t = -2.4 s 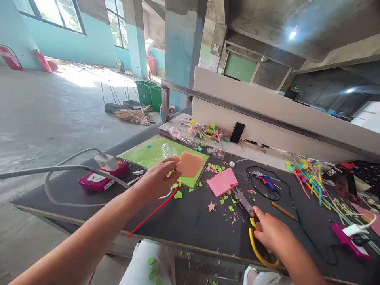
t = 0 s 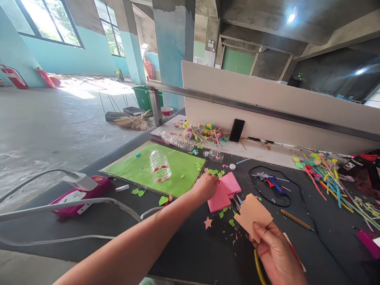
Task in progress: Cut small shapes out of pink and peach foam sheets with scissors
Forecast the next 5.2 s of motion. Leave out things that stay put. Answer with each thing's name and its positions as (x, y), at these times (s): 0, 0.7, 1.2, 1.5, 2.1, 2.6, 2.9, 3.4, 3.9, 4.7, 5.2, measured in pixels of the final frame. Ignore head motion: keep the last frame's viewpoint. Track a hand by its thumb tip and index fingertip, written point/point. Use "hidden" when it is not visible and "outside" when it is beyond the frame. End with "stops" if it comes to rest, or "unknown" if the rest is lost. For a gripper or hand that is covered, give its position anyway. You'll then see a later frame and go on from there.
small green foam star: hidden hidden hidden hidden hidden hidden hidden (221, 174) (241, 199) (254, 225) (253, 227)
left hand: (217, 181)/(218, 183) (203, 178)/(210, 179) (204, 179)/(213, 178) (203, 176)/(211, 172) (209, 176)/(211, 177) (209, 174)/(211, 177) (210, 166)/(210, 169) (221, 177)/(219, 175) (240, 208)/(246, 208) (241, 213)/(255, 210) (253, 227)/(248, 230)
right hand: (257, 223)/(257, 211) (254, 226)/(257, 216) (254, 226)/(255, 215) (255, 226)/(257, 218) (253, 227)/(255, 211) (251, 228)/(255, 223) (251, 228)/(254, 212) (252, 227)/(255, 209) (254, 223)/(255, 210) (258, 225)/(260, 207) (257, 225)/(261, 207)

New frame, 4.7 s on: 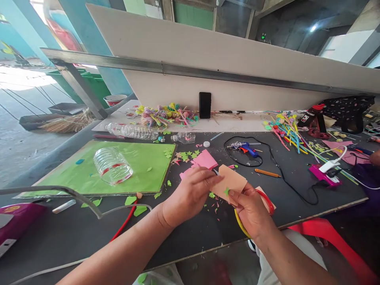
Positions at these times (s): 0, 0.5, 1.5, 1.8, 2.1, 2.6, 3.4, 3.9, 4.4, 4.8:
stack of peach foam sheets: (229, 183) (230, 183) (226, 186) (223, 184) (208, 165) (184, 150) (182, 149) (221, 176) (213, 170) (212, 170)
small green foam star: (227, 192) (226, 194) (224, 194) (222, 191) (210, 173) (189, 156) (187, 155) (221, 184) (245, 179) hidden
scissors with yellow and red handles: (240, 222) (240, 222) (240, 222) (240, 222) (240, 222) (237, 199) (230, 195) (222, 213) stops
left hand: (211, 186)/(224, 178) (225, 194)/(223, 198) (225, 197)/(225, 200) (223, 193)/(223, 197) (210, 174)/(210, 177) (190, 158)/(191, 159) (188, 157)/(190, 159) (220, 186)/(220, 187) (213, 178)/(212, 181) (210, 177)/(209, 181)
right hand: (230, 190)/(232, 174) (229, 191)/(233, 174) (227, 194)/(230, 175) (238, 182)/(233, 179) (252, 178)/(251, 175) (241, 191)/(238, 190) (242, 190)/(236, 191) (224, 183)/(220, 173) (249, 180)/(245, 181) (266, 199)/(267, 203)

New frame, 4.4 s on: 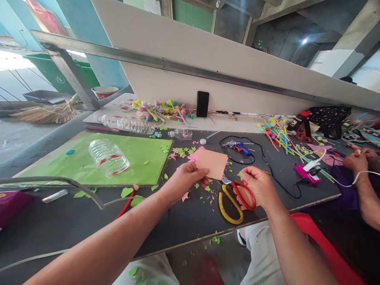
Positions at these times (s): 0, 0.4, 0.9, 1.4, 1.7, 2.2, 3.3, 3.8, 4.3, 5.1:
stack of peach foam sheets: (211, 164) (210, 164) (204, 158) (206, 160) (204, 160) (206, 161) (212, 179) (213, 172) (213, 169) (217, 176)
single peach foam sheet: (246, 197) (246, 197) (246, 197) (246, 197) (246, 197) (246, 199) (221, 185) (228, 159) (216, 169) hidden
left hand: (211, 171)/(210, 174) (208, 170)/(207, 175) (202, 164)/(202, 169) (205, 167)/(204, 170) (204, 166)/(202, 169) (205, 168)/(204, 171) (210, 177)/(215, 179) (207, 171)/(213, 179) (205, 166)/(214, 175) (208, 173)/(214, 177)
right hand: (243, 174)/(239, 176) (257, 193)/(257, 196) (255, 190)/(258, 192) (282, 213)/(280, 213) (267, 217)/(267, 220) (263, 213)/(260, 217) (229, 179)/(231, 181) (243, 172)/(240, 166) (225, 183)/(216, 176) (224, 179)/(222, 175)

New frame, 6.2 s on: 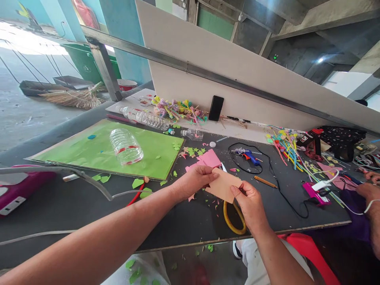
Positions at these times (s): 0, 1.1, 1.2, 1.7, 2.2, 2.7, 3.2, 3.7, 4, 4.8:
stack of peach foam sheets: (224, 184) (230, 177) (230, 177) (223, 182) (218, 183) (219, 215) (220, 215) (220, 212) (221, 211) (220, 207)
small green foam star: hidden hidden hidden hidden (241, 195) (233, 189) (222, 199) (222, 197) (223, 195) (223, 192)
left hand: (221, 175)/(214, 184) (224, 180)/(215, 183) (224, 179)/(215, 183) (219, 170)/(218, 169) (216, 168)/(212, 172) (227, 196)/(220, 197) (221, 200)/(222, 199) (225, 194)/(221, 195) (227, 189)/(220, 194) (225, 191)/(218, 193)
right hand: (232, 187)/(230, 185) (236, 181)/(234, 180) (235, 182)/(236, 184) (229, 185)/(229, 188) (239, 181)/(234, 181) (233, 189)/(234, 175) (229, 190)/(224, 178) (221, 195)/(226, 197) (222, 193)/(228, 197) (225, 194)/(223, 193)

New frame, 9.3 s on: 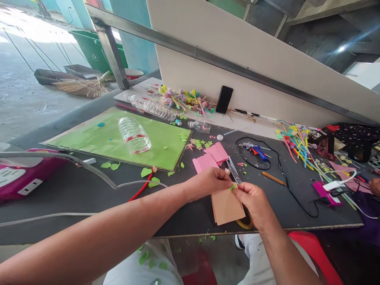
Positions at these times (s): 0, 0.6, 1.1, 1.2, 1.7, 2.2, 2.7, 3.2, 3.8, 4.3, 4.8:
stack of peach foam sheets: (228, 205) (239, 188) (238, 189) (237, 189) (230, 197) (230, 195) (231, 198) (231, 196) (231, 196) (231, 200) (231, 200)
small green foam star: (233, 188) (249, 175) (249, 176) (248, 176) (239, 181) (239, 183) (239, 182) (239, 180) (237, 180) (237, 184) (237, 184)
left hand: (237, 185)/(232, 189) (236, 174)/(233, 180) (237, 182)/(231, 184) (237, 183)/(233, 181) (238, 183)/(236, 180) (238, 186)/(237, 189) (240, 182)/(235, 184) (240, 179)/(234, 180) (239, 178)/(234, 180) (238, 176)/(236, 185) (237, 174)/(235, 184)
right hand: (232, 188)/(234, 194) (248, 178)/(247, 178) (249, 179)/(247, 182) (247, 179)/(245, 183) (237, 183)/(238, 189) (238, 186)/(235, 186) (240, 188)/(238, 186) (244, 185)/(237, 184) (241, 186)/(237, 187) (241, 184)/(240, 189) (241, 183)/(240, 189)

